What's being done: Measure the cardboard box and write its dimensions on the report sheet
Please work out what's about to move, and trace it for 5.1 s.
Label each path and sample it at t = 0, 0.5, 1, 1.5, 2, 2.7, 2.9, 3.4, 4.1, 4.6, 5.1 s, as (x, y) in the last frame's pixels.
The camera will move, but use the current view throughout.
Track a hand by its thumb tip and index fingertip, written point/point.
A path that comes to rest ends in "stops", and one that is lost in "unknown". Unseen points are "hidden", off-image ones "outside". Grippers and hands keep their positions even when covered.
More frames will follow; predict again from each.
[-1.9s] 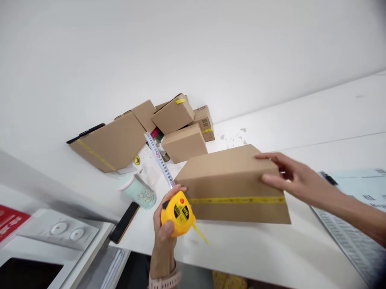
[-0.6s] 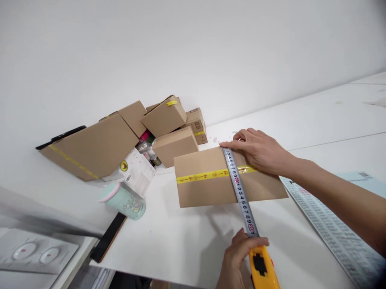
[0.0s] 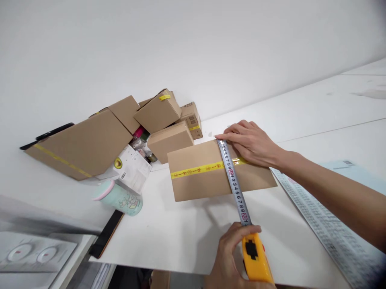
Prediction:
yellow tape measure: (256, 258) outside outside (272, 223) (264, 200) (256, 198) stops
cardboard box with yellow tape stripe: (220, 170) (196, 184) stops
black and clear pen: (330, 191) (330, 191) (330, 191) (326, 190) (385, 162) (381, 178) (370, 161) (370, 169) (364, 170) stops
left hand: outside/(250, 232) outside/(310, 274) unknown
right hand: (230, 140)/(213, 139) (340, 167)/(351, 134) outside/(376, 284) (309, 178)/(309, 174) (337, 153)/(339, 157) (319, 169)/(323, 173) (319, 170)/(329, 177) (320, 174)/(334, 182) stops

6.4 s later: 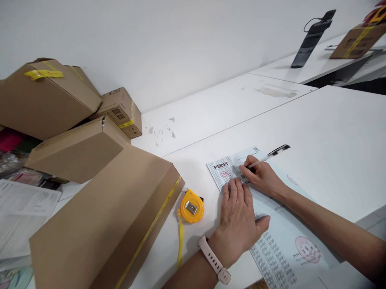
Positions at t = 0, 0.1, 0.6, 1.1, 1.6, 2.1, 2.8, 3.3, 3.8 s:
yellow tape measure: (192, 207) (192, 207) (192, 207) (192, 207) (192, 207) (192, 207) (192, 207) (192, 207) (203, 238)
black and clear pen: (264, 159) (264, 158) (264, 158) (266, 158) (264, 157) (265, 157) (272, 158) (246, 186) (246, 186)
right hand: (239, 167)/(248, 171) (240, 167)/(248, 172) (239, 166)/(248, 171) (240, 166)/(248, 171) (240, 167)/(249, 171) (241, 166)/(249, 170) (243, 163)/(247, 167) (257, 162)/(242, 150) (243, 172)/(236, 172)

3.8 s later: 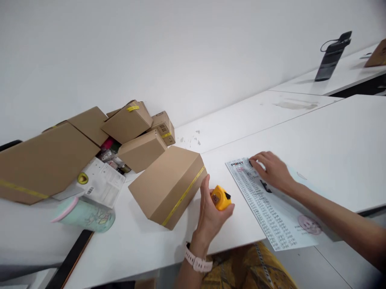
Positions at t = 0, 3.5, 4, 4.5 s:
yellow tape measure: (220, 198) (131, 183) (130, 183) (117, 193)
left hand: (229, 201)/(208, 174) (130, 180)/(146, 173) (132, 179)/(147, 173) (116, 200)/(138, 178)
right hand: (251, 160)/(247, 163) (206, 159)/(210, 170) (204, 161)/(212, 169) (202, 136)/(213, 146)

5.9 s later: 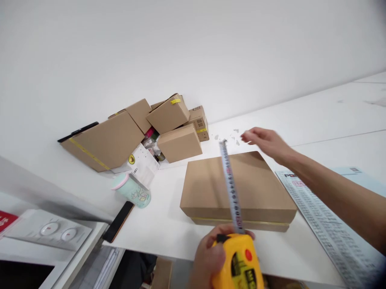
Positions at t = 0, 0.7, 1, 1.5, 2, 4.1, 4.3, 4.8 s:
yellow tape measure: (238, 263) (185, 222) (219, 239) (256, 247) (260, 248) (299, 278) (303, 267) (287, 204)
cardboard box with yellow tape stripe: (238, 190) (243, 183) (238, 171) (236, 169) (235, 169) (218, 171) stops
left hand: (226, 249)/(237, 236) (180, 217)/(185, 198) (223, 240)/(219, 209) (261, 256)/(252, 226) (267, 256)/(257, 224) outside/(301, 263) outside/(285, 224) (286, 213)/(301, 184)
right hand: (242, 134)/(244, 142) (274, 163)/(272, 155) (257, 138)/(254, 142) (255, 140)/(236, 135) (251, 142)/(230, 141) outside (381, 243)/(360, 230) (321, 182)/(318, 178)

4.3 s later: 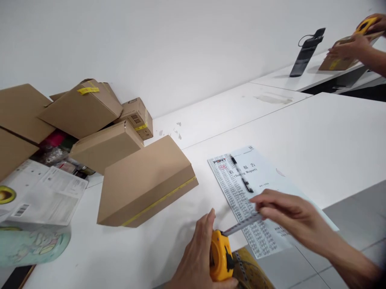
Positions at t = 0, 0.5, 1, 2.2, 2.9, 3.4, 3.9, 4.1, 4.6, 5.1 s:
yellow tape measure: (221, 255) (214, 192) (209, 189) stops
black and clear pen: (241, 173) (244, 174) (271, 144) (255, 152) (253, 151) (252, 150) stops
left hand: (230, 288)/(212, 214) (214, 200)/(220, 172) (250, 195)/(241, 175) (258, 196)/(242, 174) stops
right hand: (258, 212)/(248, 206) (234, 164)/(232, 161) (245, 147)/(250, 155) (235, 161)/(243, 166) stops

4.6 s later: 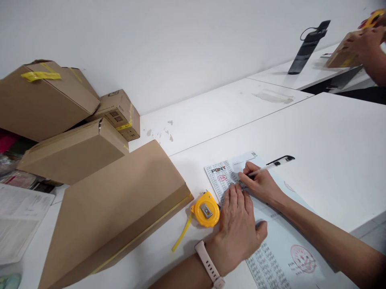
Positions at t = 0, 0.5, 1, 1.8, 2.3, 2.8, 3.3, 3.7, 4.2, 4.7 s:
yellow tape measure: (206, 210) (206, 210) (206, 210) (206, 210) (206, 210) (206, 210) (209, 209) (214, 240) outside outside
black and clear pen: (267, 167) (267, 168) (268, 167) (269, 167) (268, 167) (269, 188) (268, 207) (268, 207) hidden hidden
right hand: (238, 174)/(247, 179) (239, 173)/(248, 179) (239, 173)/(248, 179) (240, 172)/(249, 178) (240, 173)/(250, 178) (248, 168)/(243, 164) (253, 171)/(236, 162) (230, 193)/(220, 204) (157, 197)/(183, 209) (158, 155)/(173, 161)

